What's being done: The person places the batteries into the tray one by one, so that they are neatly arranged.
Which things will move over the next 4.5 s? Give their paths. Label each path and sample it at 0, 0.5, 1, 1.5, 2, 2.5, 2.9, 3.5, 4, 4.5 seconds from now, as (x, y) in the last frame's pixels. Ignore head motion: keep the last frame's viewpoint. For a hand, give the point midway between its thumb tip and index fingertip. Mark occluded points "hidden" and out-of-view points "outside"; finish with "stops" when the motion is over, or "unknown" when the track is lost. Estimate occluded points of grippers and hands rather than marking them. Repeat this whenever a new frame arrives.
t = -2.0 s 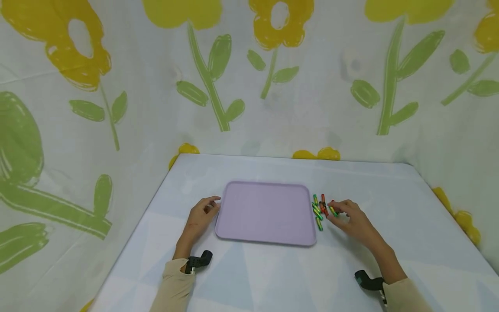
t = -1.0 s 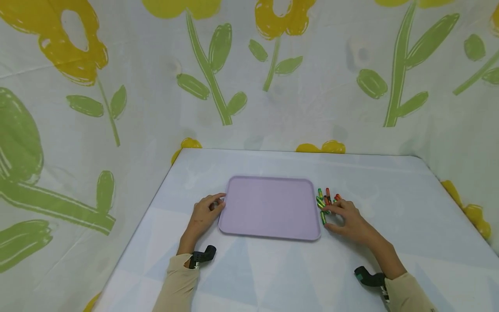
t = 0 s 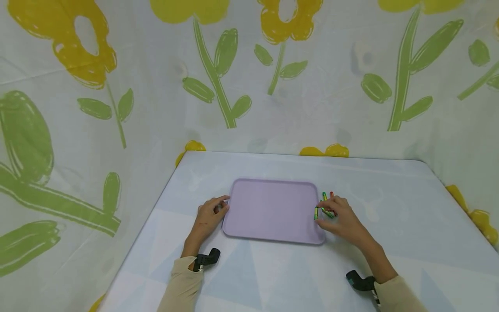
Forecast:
green and yellow battery: (317, 213) (301, 213) (287, 211) (272, 209) (261, 208) (250, 210) (241, 209) (234, 209) (231, 208) (230, 207)
right hand: (316, 216) (300, 216) (285, 214) (270, 211) (259, 211) (248, 213) (239, 213) (232, 212) (229, 211) (228, 210)

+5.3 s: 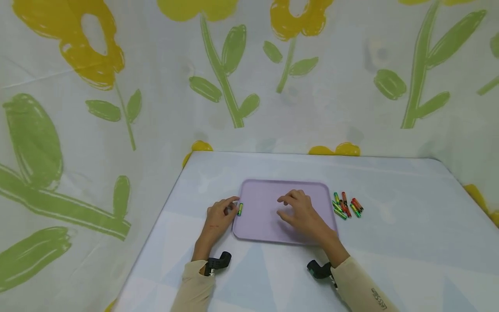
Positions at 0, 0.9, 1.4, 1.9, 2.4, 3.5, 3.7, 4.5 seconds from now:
green and yellow battery: (340, 214) (338, 211) (337, 210) (339, 212) (338, 217) (321, 206) (311, 208) (287, 209)
right hand: (277, 210) (327, 203) (338, 209) (341, 214) (339, 216) (320, 210) (311, 210) (286, 212)

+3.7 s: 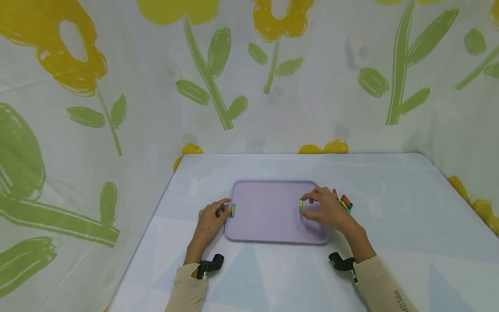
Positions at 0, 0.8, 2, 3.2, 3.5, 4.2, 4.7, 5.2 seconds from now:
green and yellow battery: (301, 206) (277, 208) (249, 212) (236, 210) stops
right hand: (301, 209) (277, 211) (248, 216) (235, 214) (235, 214) (269, 205) (297, 200) (324, 191)

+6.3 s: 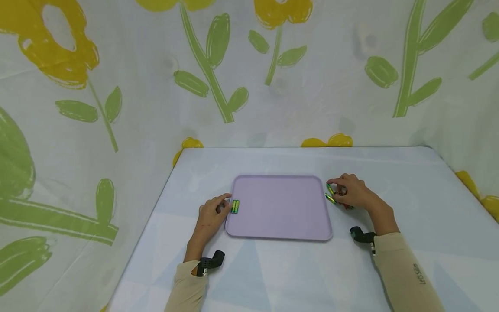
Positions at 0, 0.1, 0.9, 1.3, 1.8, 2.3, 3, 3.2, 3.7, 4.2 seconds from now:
green and yellow battery: (331, 189) (330, 189) (318, 186) (307, 187) (301, 188) (296, 190) (276, 198) (268, 201) (256, 204) (248, 205)
right hand: (331, 192) (330, 192) (316, 189) (305, 191) (299, 192) (294, 194) (273, 202) (266, 205) (254, 207) (245, 209)

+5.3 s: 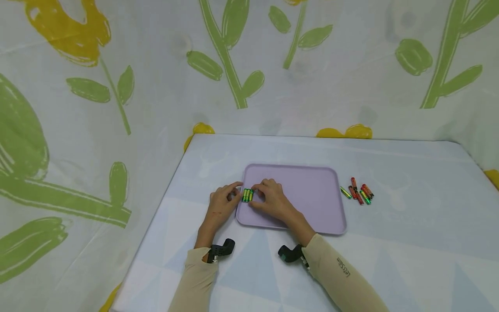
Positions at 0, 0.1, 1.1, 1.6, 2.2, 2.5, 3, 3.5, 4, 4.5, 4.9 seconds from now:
green and yellow battery: (345, 192) (345, 192) (345, 192) (345, 192) (345, 192) (346, 191) (347, 192) (347, 191) (335, 187) (316, 187) (304, 188)
right hand: (249, 199) (249, 199) (295, 187) (333, 187) (344, 190) (347, 193) (348, 194) (347, 193) (335, 190) (315, 191) (303, 193)

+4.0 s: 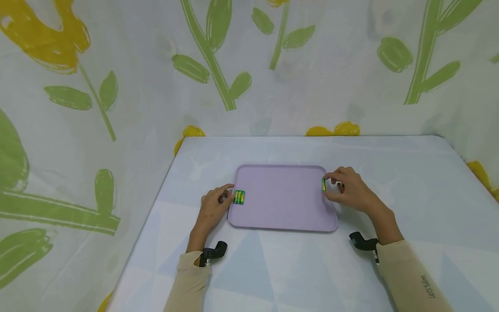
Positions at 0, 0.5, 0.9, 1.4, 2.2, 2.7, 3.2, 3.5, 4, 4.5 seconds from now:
green and yellow battery: (324, 185) (305, 185) (293, 187) (282, 189) (261, 194) (254, 196) (250, 196) (248, 197) stops
right hand: (324, 188) (305, 189) (293, 192) (281, 193) (261, 197) (253, 199) (249, 200) (247, 200) (245, 200) (256, 192)

